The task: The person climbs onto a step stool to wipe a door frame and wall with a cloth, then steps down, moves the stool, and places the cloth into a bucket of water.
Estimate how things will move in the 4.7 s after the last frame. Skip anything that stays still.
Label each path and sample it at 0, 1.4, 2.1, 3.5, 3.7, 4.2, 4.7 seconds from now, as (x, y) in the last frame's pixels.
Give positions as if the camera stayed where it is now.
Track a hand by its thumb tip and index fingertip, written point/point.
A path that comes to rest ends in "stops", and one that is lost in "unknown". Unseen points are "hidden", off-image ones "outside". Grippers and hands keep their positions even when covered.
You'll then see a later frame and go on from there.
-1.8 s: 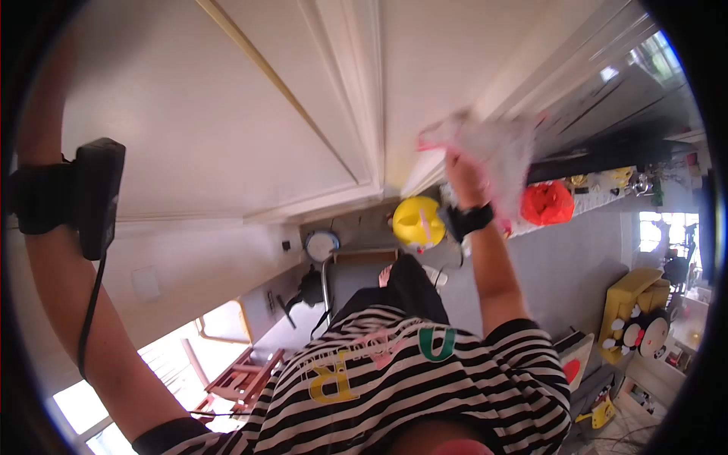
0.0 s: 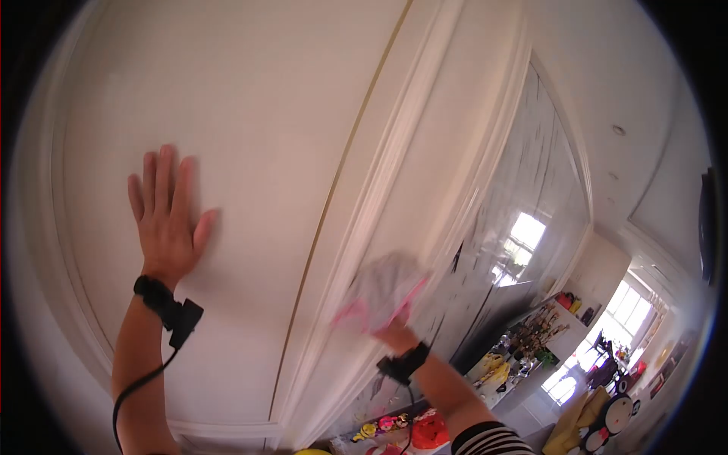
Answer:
white cloth with pink trim: (382, 291) (479, 27) (333, 380) (353, 22) (222, 91) (202, 75) (76, 72)
left hand: (203, 202)/(185, 155) (202, 205)/(181, 156) (190, 197)/(183, 158) (71, 225)/(48, 196) (71, 227)/(48, 198) (60, 233)/(52, 204) (60, 236)/(51, 207)
right hand: (395, 286)/(373, 264) (463, 27)/(465, 15) (314, 391)/(314, 380) (330, 34)/(336, 19) (207, 126)/(213, 98) (204, 88)/(211, 78) (74, 84)/(81, 66)

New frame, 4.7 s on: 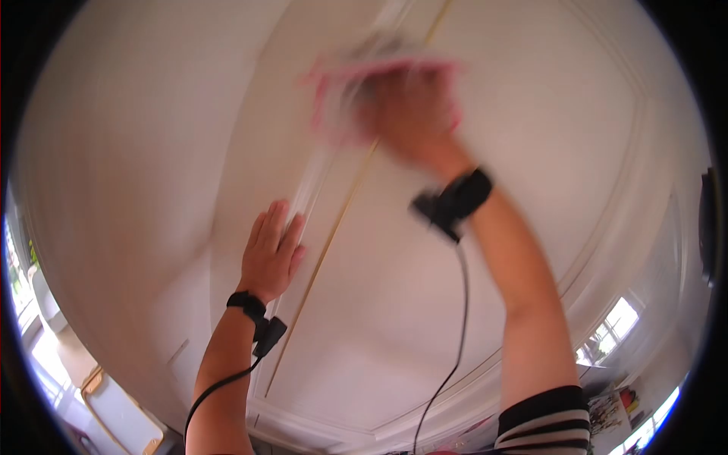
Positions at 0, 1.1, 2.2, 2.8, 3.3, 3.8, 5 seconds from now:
white cloth with pink trim: (381, 89) (507, 347) (302, 378) (333, 382) (534, 342) (414, 422) hidden
right hand: (380, 102)/(385, 85) (484, 351)/(496, 332) (309, 389)/(306, 387) (340, 396)/(332, 386) (504, 352)/(516, 339) (405, 415)/(415, 408) unknown

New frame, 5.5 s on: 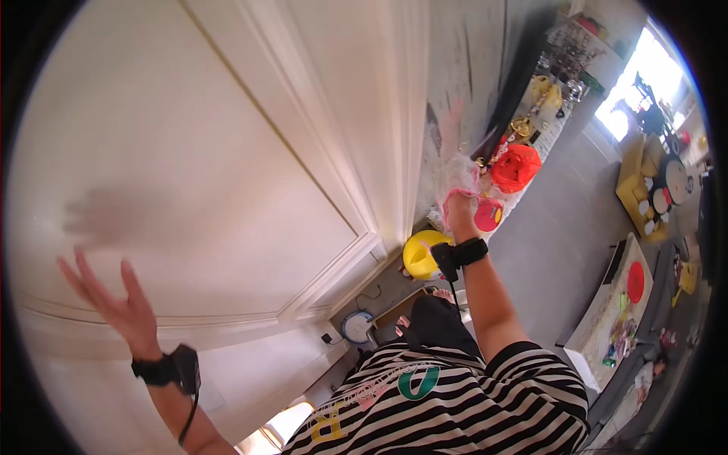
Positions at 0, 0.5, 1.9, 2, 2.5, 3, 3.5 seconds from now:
white cloth with pink trim: (457, 184) (428, 78) (394, 66) (391, 65) (418, 49) hidden hidden
left hand: (118, 255)/(76, 242) (140, 190)/(94, 174) unknown
right hand: (439, 195)/(438, 193) (389, 94)/(388, 82) unknown

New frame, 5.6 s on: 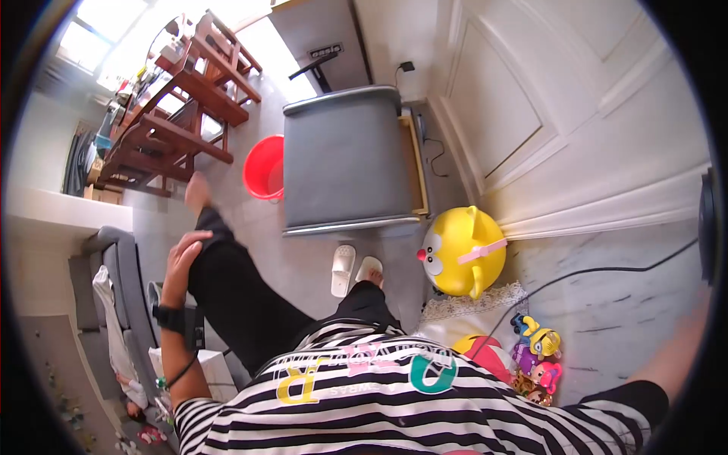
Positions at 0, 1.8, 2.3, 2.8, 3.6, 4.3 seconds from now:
white cloth with pink trim: hidden hidden (549, 275) (498, 279) (470, 201) (304, 154)

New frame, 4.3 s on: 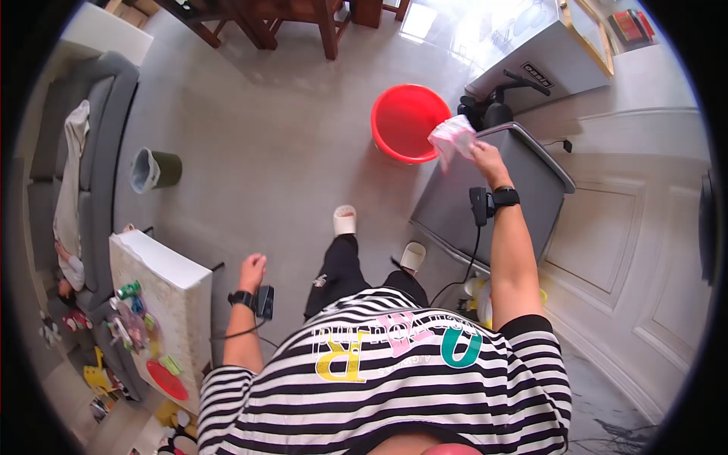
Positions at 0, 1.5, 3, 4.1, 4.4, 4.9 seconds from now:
white cloth with pink trim: (453, 139) (413, 124) stops
gray padded stool with drawer: (489, 205) (489, 205) (500, 205) (488, 220) stops
left hand: (266, 255)/(265, 256) (523, 226)/(527, 229) (536, 126)/(532, 123) (542, 160)/(536, 160) (540, 158)/(534, 157) (543, 164)/(536, 162)
right hand: (474, 145)/(470, 145) (537, 299)/(536, 287) (475, 260)/(465, 273) (456, 265)/(447, 273) stops

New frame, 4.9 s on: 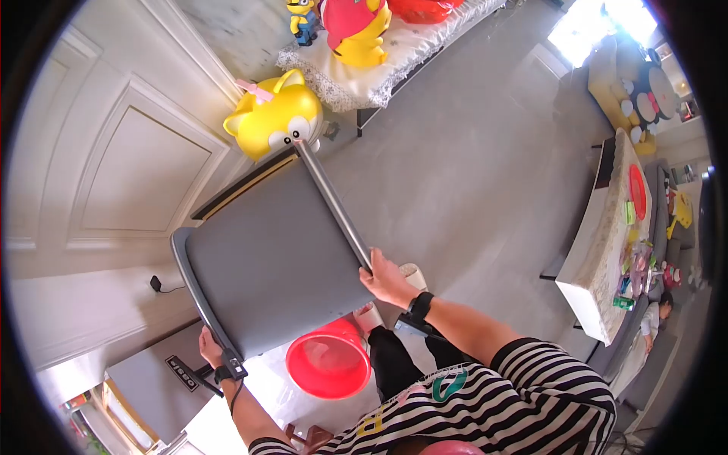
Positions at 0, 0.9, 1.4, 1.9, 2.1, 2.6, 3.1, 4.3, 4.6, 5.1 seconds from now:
gray padded stool with drawer: (276, 259) (370, 250) (460, 207) (533, 174) (533, 174) (542, 166) (545, 166) (582, 123) stops
left hand: (203, 324)/(209, 322) (278, 310)/(286, 312) (398, 268)/(400, 268) (528, 235)/(525, 235) (510, 232)/(506, 238) (404, 217)/(398, 222) (416, 129)/(418, 137) (596, 90)/(594, 97) (624, 133)/(622, 143) (659, 235)/(646, 254)
right hand: (364, 268)/(375, 256) (474, 274)/(482, 267) (545, 227)/(554, 217) (554, 209)/(561, 185) (542, 202)/(550, 177) (522, 187)/(532, 170) (528, 181)/(533, 169) (603, 88)/(596, 82) (630, 135)/(625, 130) (651, 252)/(646, 247)

